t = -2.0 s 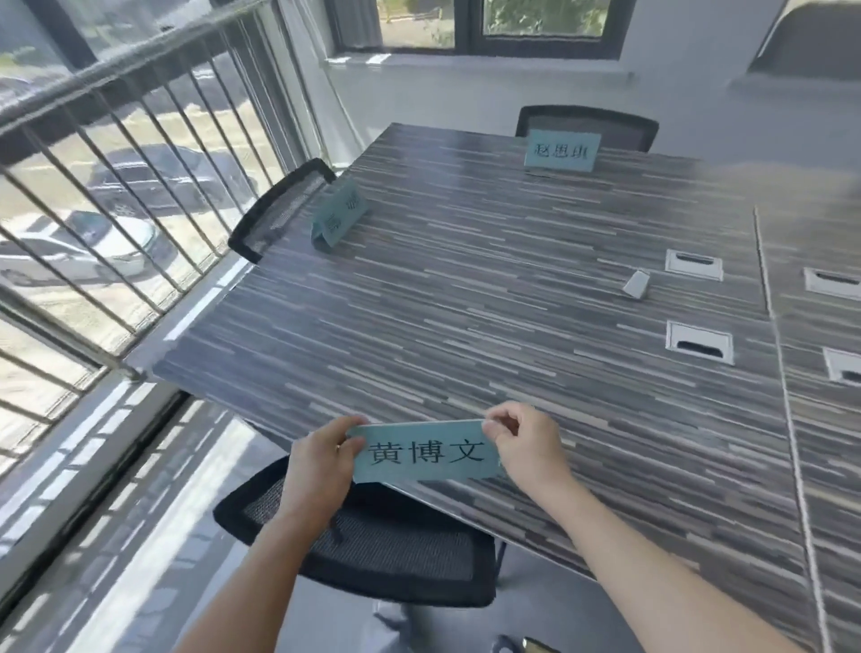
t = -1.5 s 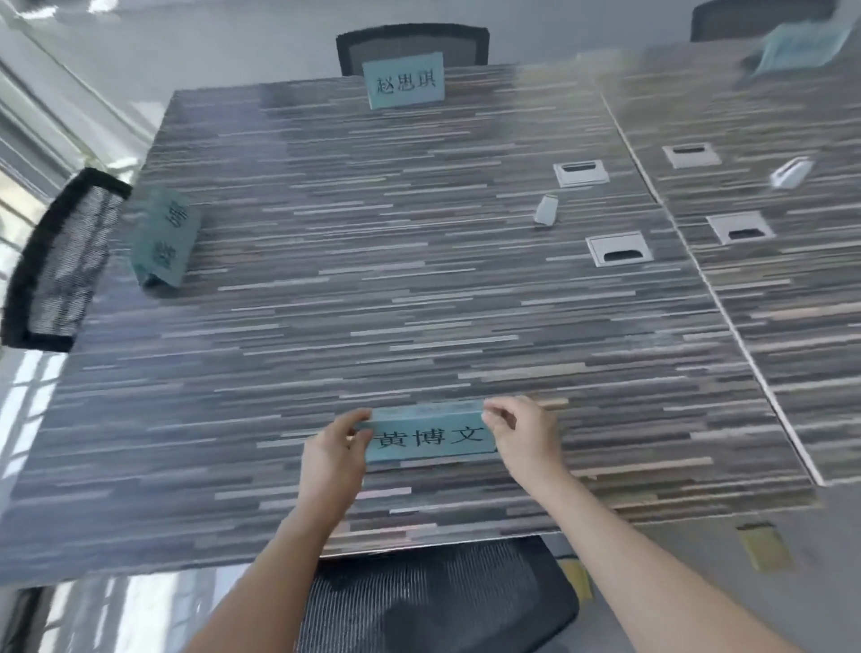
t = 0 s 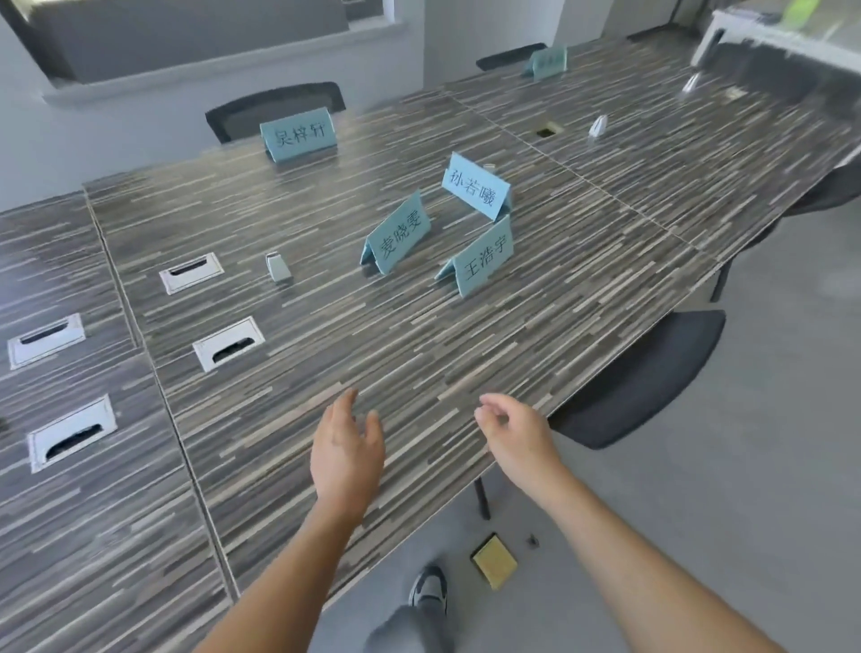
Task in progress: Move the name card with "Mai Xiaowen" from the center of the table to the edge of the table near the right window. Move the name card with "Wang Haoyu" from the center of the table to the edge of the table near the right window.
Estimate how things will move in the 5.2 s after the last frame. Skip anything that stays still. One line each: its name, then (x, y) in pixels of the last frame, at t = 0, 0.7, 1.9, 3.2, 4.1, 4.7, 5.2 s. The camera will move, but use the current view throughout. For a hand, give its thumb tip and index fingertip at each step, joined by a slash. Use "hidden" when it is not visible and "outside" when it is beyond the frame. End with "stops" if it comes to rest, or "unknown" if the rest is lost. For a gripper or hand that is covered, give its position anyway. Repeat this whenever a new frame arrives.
teal name card 麦晓雯 (Mai Xiaowen): (397, 234) (397, 234) (466, 248) (549, 312) stops
teal name card 王浩宇 (Wang Haoyu): (480, 257) (480, 257) (480, 257) (487, 251) (664, 200) (752, 168) (770, 149)
left hand: (370, 413)/(351, 391) (408, 278)/(383, 271) (438, 264)/(431, 250) (473, 269)/(445, 259) (647, 197)/(639, 192) (731, 166)/(724, 162) (760, 151)/(753, 148)
right hand: (481, 408)/(478, 399) (488, 228)/(481, 232) (498, 204)/(490, 201) (516, 218)/(505, 208) (692, 173)/(679, 170) (779, 147)/(770, 145) (794, 133)/(783, 130)

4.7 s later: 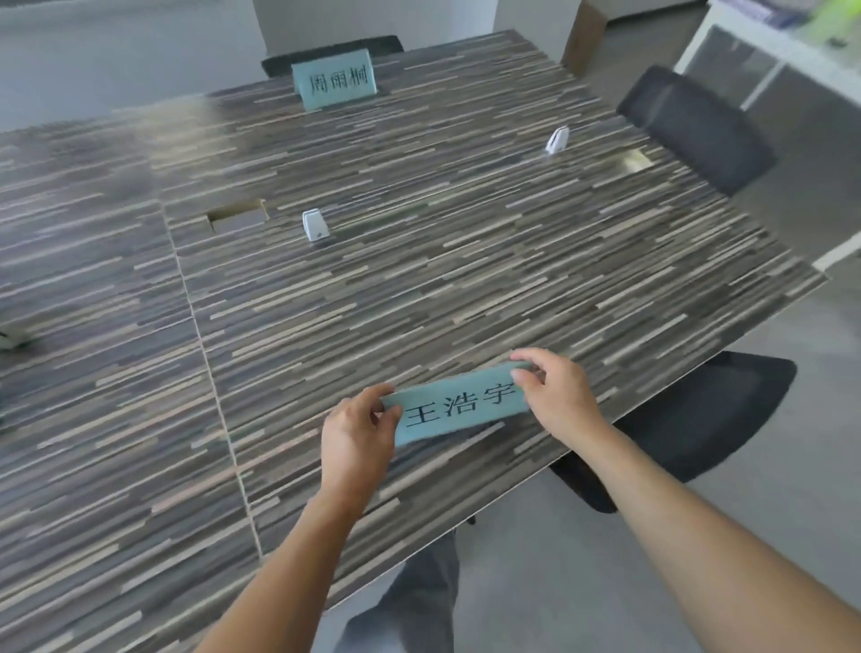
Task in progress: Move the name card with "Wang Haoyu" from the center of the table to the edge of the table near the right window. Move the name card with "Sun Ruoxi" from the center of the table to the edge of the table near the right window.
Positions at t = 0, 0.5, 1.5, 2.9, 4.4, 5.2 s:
teal name card 王浩宇 (Wang Haoyu): (459, 403) (569, 329) hidden hidden hidden (575, 329)
teal name card 孙若曦 (Sun Ruoxi): outside outside outside outside (790, 317) (781, 128)
left hand: (392, 406)/(392, 391) (526, 343)/(523, 332) (174, 429)/(137, 433) outside outside/(853, 344) (794, 118)/(785, 107)
right hand: (519, 371)/(509, 358) (622, 303)/(610, 290) (364, 259)/(346, 259) outside (857, 226)/(857, 230) (834, 69)/(830, 72)

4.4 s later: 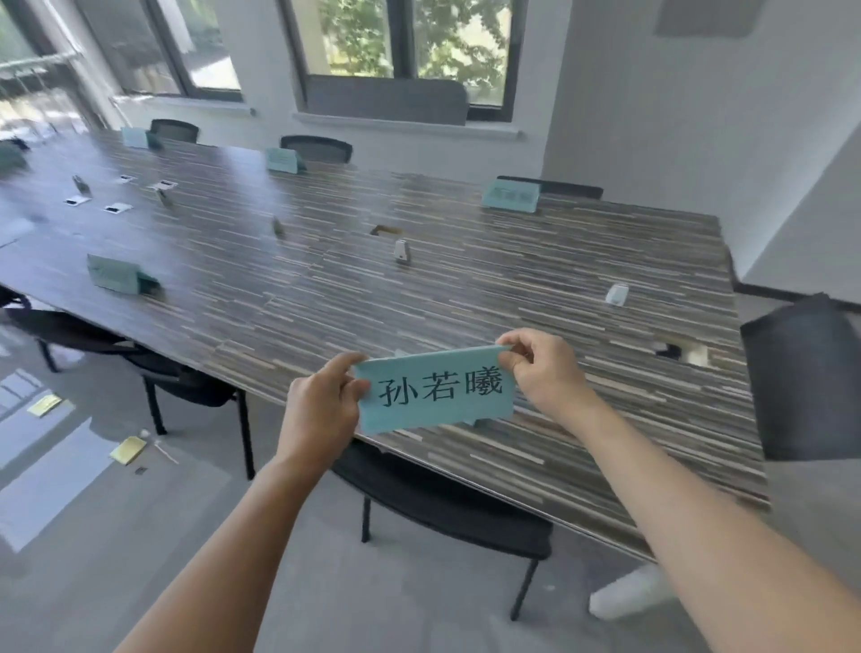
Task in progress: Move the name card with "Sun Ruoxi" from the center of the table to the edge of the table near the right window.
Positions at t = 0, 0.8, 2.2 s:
teal name card 孙若曦 (Sun Ruoxi): (435, 388) outside (754, 251)
left hand: (357, 382)/(366, 360) (776, 358)/(776, 343) (718, 288)/(706, 284)
right hand: (503, 352)/(494, 350) outside (717, 241)/(711, 244)

